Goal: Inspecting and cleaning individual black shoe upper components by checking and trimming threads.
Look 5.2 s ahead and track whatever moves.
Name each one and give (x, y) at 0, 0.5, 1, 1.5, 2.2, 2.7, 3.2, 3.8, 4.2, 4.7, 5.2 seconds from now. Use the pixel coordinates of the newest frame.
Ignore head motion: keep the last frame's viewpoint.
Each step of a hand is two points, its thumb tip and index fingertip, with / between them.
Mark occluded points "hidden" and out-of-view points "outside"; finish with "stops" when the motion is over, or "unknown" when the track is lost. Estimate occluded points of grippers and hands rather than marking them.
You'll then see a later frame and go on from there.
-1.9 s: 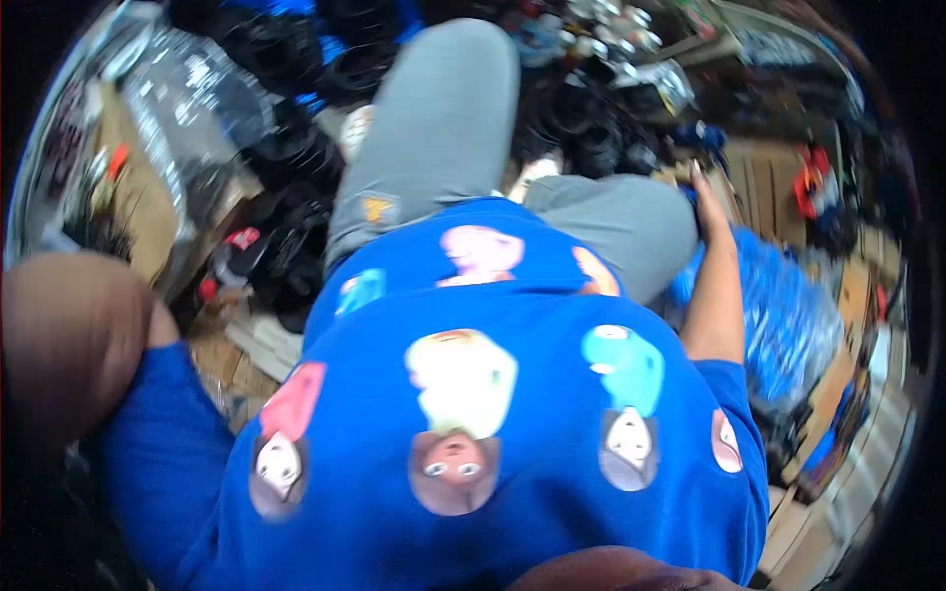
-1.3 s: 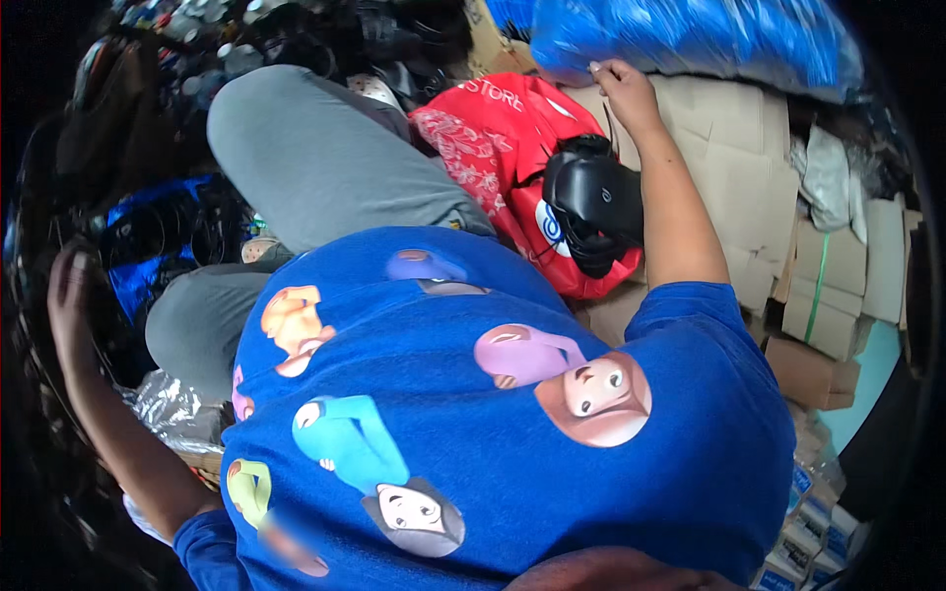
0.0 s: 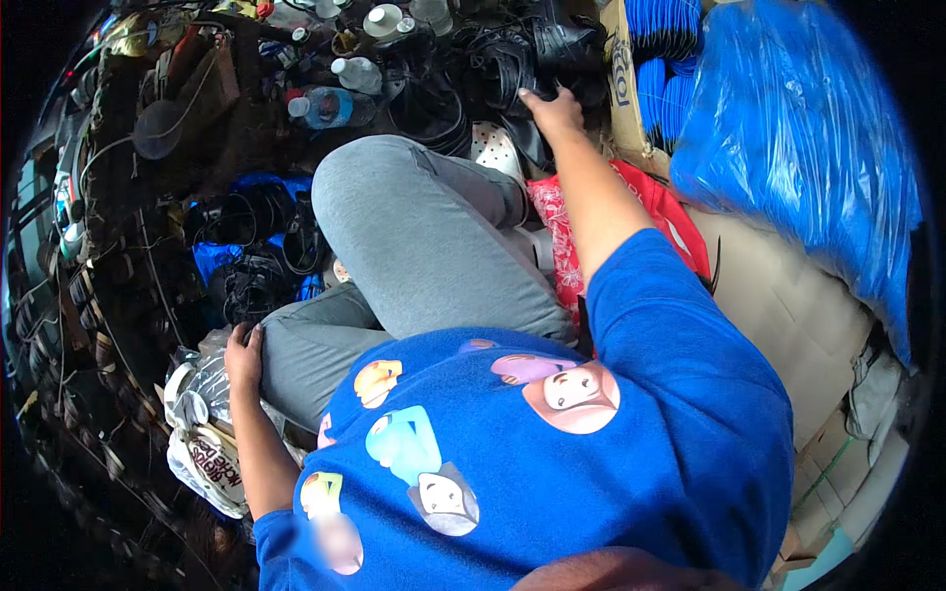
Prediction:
black leather shoe upper: (525, 133) (541, 123) (544, 147) (513, 73) (525, 131) (453, 71) (383, 237) (358, 280) (375, 261) (383, 239) (421, 170)
black leather shoe upper: hidden hidden hidden hidden (415, 92) (244, 187) (337, 207) (321, 250) (307, 212) (301, 177) (324, 108)
left hand: (257, 327)/(246, 324) (258, 319)/(251, 317) (255, 323)/(248, 321) (256, 312)/(251, 312) (461, 215)/(437, 143) (226, 225)/(231, 188) (440, 341)/(443, 314) (444, 368)/(443, 329) (216, 488)/(214, 433) (179, 450)/(176, 404) (177, 412)/(178, 375)
right hand: (523, 95)/(564, 91) (510, 129)/(531, 118) (551, 139)/(555, 134) (533, 78)/(537, 81) (653, 31)/(603, 9) outside (483, 153)/(466, 149) (414, 239)/(411, 164) (379, 229)/(367, 138) (381, 179)/(377, 136) (423, 98)/(418, 101)

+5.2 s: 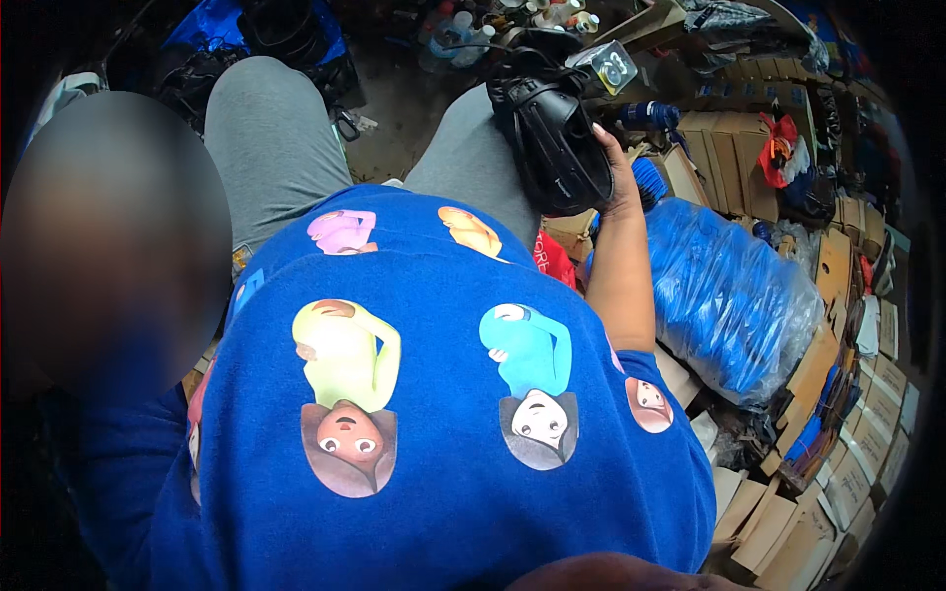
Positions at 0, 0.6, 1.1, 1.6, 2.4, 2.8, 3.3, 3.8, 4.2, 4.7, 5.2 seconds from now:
black leather shoe upper: (559, 148) (546, 158) (541, 153) (550, 164) (544, 161) (554, 164) (543, 158) (503, 161) (528, 166) (520, 149) (528, 142)
black leather shoe upper: (532, 62) (516, 77) (531, 93) hidden hidden hidden hidden (482, 91) (495, 114) (499, 115) (356, 11)
left hand: (509, 4)/(524, 12) outside (519, 59)/(521, 46) (530, 81)/(531, 63) (537, 72)/(530, 60) (563, 89)/(552, 72) (554, 76)/(542, 52) (463, 17)/(451, 20) (494, 199)/(494, 158) (496, 153)/(501, 139) outside
right hand: (595, 127)/(568, 119) (584, 118)/(560, 103) (578, 113)/(557, 101) (547, 84)/(552, 67) (559, 81)/(559, 72) (584, 92)/(586, 77) (562, 101)/(570, 85) (599, 85)/(575, 93) (585, 83)/(561, 72) (507, 173)/(539, 119) (592, 197)/(581, 122)

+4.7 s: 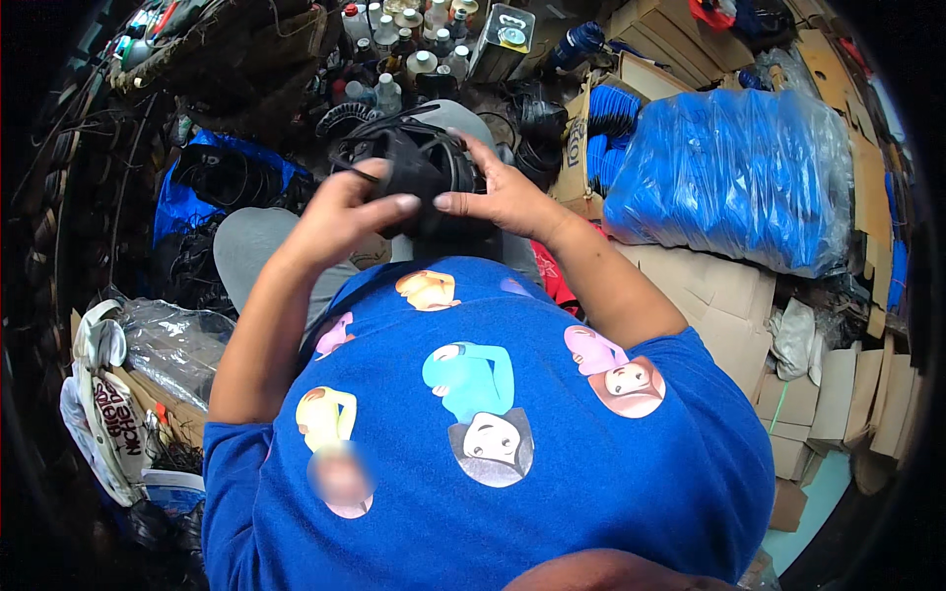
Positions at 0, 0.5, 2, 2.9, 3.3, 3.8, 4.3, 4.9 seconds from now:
black leather shoe upper: (449, 174) (432, 173) (455, 152) (682, 132) (666, 125) (640, 106) (476, 117) (368, 256)
black leather shoe upper: (396, 170) (238, 191) (401, 142) (327, 151) (299, 187) (317, 195) (307, 291) (310, 400)
left hand: (411, 203)/(416, 184) (126, 211)/(156, 174) (374, 208)/(388, 167) (239, 194)/(268, 173) (215, 230)/(231, 221) (223, 246)/(252, 215) (409, 169)/(379, 126) (378, 254)/(366, 236)
right hand: (443, 206)/(454, 134) (513, 183)/(477, 117) (494, 139)/(502, 80) (712, 89)/(695, 84) (706, 98)/(683, 92) (688, 72)/(663, 62) (514, 29)/(466, 42) (368, 184)/(362, 176)

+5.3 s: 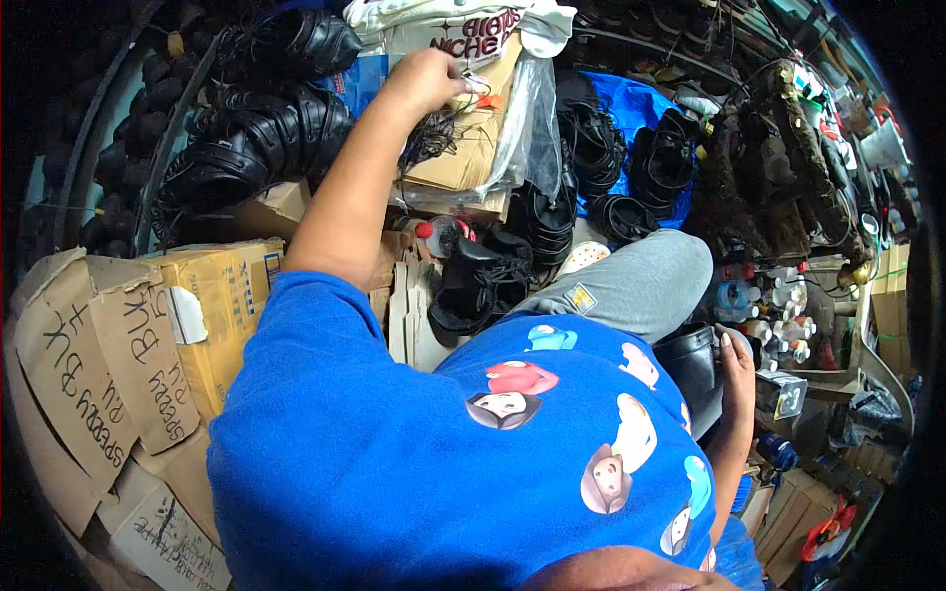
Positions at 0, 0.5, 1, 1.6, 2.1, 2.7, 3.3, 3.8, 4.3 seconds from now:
black leather shoe upper: (692, 372) (688, 357) (688, 357) (688, 357) (688, 357) (688, 357) (688, 357) (752, 361) (715, 387)
needle with thread: (467, 77) (446, 69) outside (630, 31) (694, 166) (747, 227) hidden (781, 418) hidden
left hand: (469, 88)/(457, 78) (441, 66)/(437, 64) outside (609, 17)/(627, 35) (663, 135)/(648, 130) (654, 159)/(655, 153) (713, 312)/(691, 299) (758, 348)/(758, 344) (727, 360)/(718, 391)
right hand: (726, 337)/(717, 328) (734, 340)/(730, 329) (740, 329)/(735, 315) (759, 289)/(771, 257) (731, 222)/(701, 224) (817, 320)/(811, 308) unknown

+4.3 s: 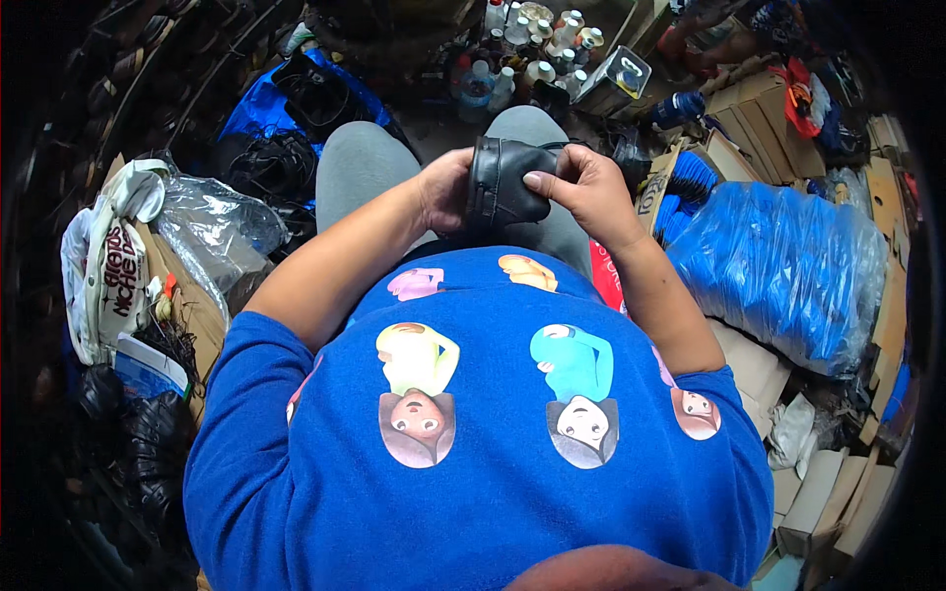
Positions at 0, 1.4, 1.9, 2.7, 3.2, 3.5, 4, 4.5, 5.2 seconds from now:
black leather shoe upper: (507, 183) (500, 178) (513, 178) (470, 162) (473, 167) (476, 169) (482, 170) stops
left hand: (495, 149)/(528, 172) (503, 201)/(520, 189) (509, 150)/(530, 159) (447, 122)/(480, 137) (454, 124)/(486, 145) (460, 128)/(489, 149) (468, 127)/(497, 146) (471, 130)/(497, 151) (475, 131)/(499, 152)
right hand: (530, 180)/(548, 184) (561, 207)/(555, 209) (540, 196)/(524, 186) (552, 163)/(528, 153) (522, 163)/(511, 155) (514, 170)/(495, 160) stops

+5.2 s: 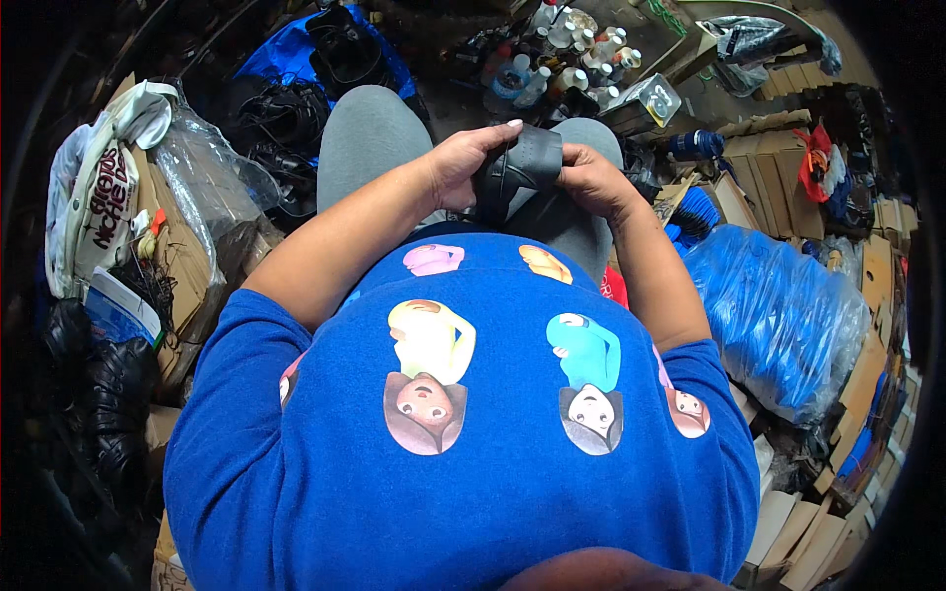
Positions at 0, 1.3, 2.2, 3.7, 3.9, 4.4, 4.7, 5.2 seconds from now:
needle with thread: hidden (731, 87) (545, 162) (547, 165) (546, 167) (544, 175) (534, 173) (545, 173)
left hand: (517, 123)/(535, 149) (526, 113)/(540, 136) (522, 170)/(541, 148) (505, 152)/(518, 146) (509, 156)/(521, 147) (511, 165)/(521, 155) stops
right hand: (544, 175)/(524, 160) (791, 111)/(797, 78) (557, 170)/(554, 162) (557, 171)/(552, 166) (555, 171)/(557, 166) (550, 180)/(544, 175) (543, 176)/(537, 172) (559, 185)/(548, 174)

